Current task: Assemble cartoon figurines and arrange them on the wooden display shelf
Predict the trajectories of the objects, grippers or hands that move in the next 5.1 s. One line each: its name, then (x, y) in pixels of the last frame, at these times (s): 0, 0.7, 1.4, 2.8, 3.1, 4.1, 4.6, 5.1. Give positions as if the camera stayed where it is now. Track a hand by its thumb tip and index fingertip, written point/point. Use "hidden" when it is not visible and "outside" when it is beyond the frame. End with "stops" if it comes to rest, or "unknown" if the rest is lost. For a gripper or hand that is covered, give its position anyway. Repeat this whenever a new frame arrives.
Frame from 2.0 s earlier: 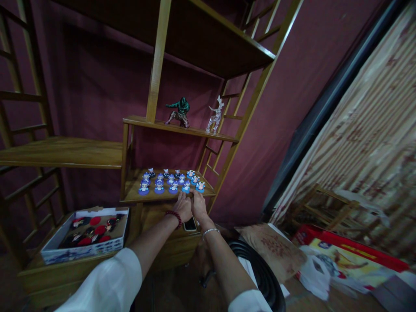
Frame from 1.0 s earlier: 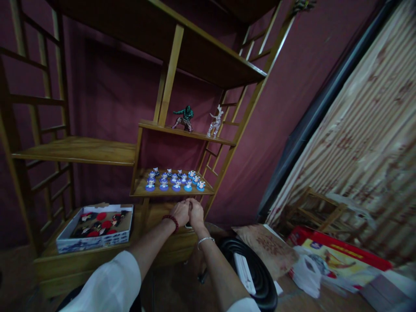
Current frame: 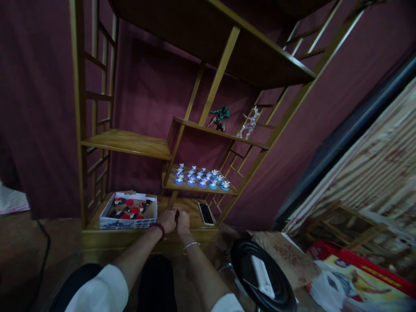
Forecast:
left hand: (173, 220)/(179, 214) (154, 225)/(159, 219) (144, 224)/(151, 217) (133, 217)/(135, 220) (133, 213)/(131, 219) (128, 211)/(128, 213) (127, 209)/(127, 210) (126, 207)/(130, 207)
right hand: (177, 211)/(171, 210) (158, 218)/(153, 216) (151, 218)/(146, 213) (139, 218)/(134, 213) (140, 216)/(135, 214) (135, 213)/(135, 214) (134, 210)/(133, 212) (136, 208)/(132, 209)

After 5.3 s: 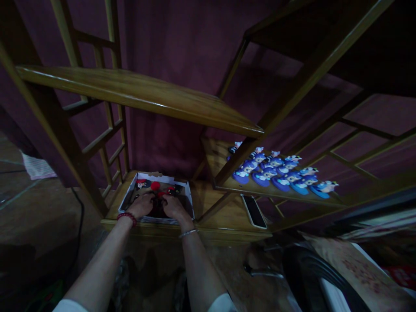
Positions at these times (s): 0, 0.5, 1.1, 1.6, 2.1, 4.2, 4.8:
left hand: (151, 200)/(155, 196) (153, 199)/(160, 196) (155, 201)/(161, 194) (148, 201)/(146, 201) (156, 200)/(157, 196) unknown
right hand: (164, 202)/(159, 200) (163, 201)/(156, 196) (165, 201)/(159, 197) (170, 205)/(169, 202) (166, 204)/(163, 200) (172, 204)/(165, 201) (172, 202)/(167, 198)

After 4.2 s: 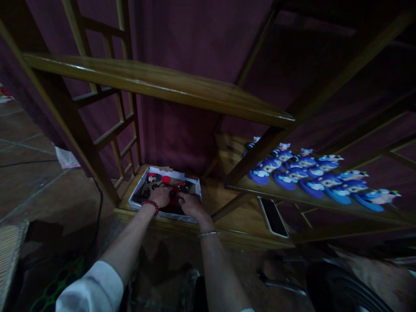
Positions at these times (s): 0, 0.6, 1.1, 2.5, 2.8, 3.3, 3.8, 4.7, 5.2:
black-haired cartoon figurine: (181, 187) (181, 187) (181, 187) (181, 187) (181, 187) (182, 192) (182, 194) (181, 196) (184, 192)
round black figurine base: hidden hidden hidden hidden hidden hidden hidden (162, 178) (170, 184)
right hand: (180, 201)/(174, 197) (181, 199)/(176, 195) (180, 197)/(177, 189) (178, 206)/(178, 203) (178, 206)/(178, 205) (179, 204)/(178, 201) (180, 202)/(179, 199) (181, 200)/(178, 195) (181, 195)/(180, 189)

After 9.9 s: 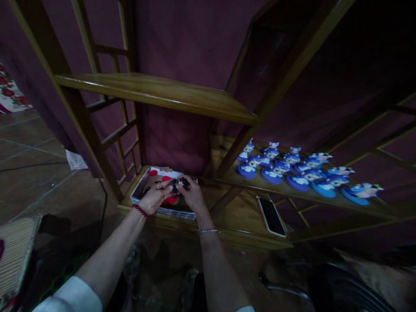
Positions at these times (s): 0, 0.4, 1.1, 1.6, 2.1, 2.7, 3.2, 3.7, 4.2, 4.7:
right hand: (179, 186)/(178, 179) (178, 189)/(176, 181) (179, 187)/(177, 180) (179, 186)/(177, 177) (178, 187)/(181, 171) (179, 188)/(179, 176) (179, 189)/(178, 177) (179, 187)/(182, 171) (175, 190)/(177, 175) (174, 193)/(176, 180)

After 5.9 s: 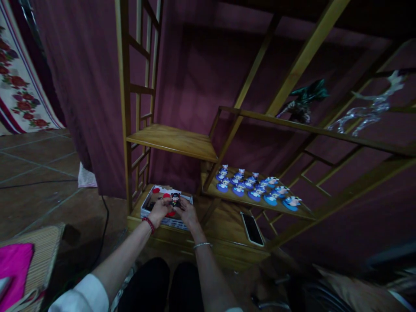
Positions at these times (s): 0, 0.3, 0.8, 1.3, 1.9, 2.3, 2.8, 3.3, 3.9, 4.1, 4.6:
black-haired cartoon figurine: (176, 200) (175, 201) (174, 199) (172, 202) (168, 194) (164, 189) (160, 183) (158, 180) (158, 179) (157, 178) (156, 176)
round black figurine base: (174, 208) (173, 209) (172, 208) (171, 212) (167, 205) (163, 201) (159, 194) (156, 192) (157, 190) (156, 189) (155, 187)
left hand: (176, 208)/(176, 202) (175, 210)/(175, 202) (174, 210)/(174, 201) (169, 209)/(171, 201) (164, 205)/(165, 199) (161, 201)/(161, 193) (158, 198)/(160, 186) (156, 196)/(157, 183) (156, 192)/(156, 180) (156, 192)/(157, 181) (154, 189)/(154, 178)
right hand: (174, 208)/(175, 198) (173, 209)/(174, 199) (171, 209)/(172, 198) (169, 210)/(172, 198) (165, 207)/(167, 194) (160, 202)/(163, 191) (158, 192)/(161, 188) (155, 190)/(156, 184) (155, 188)/(156, 181) (154, 186)/(155, 180) (152, 183)/(154, 177)

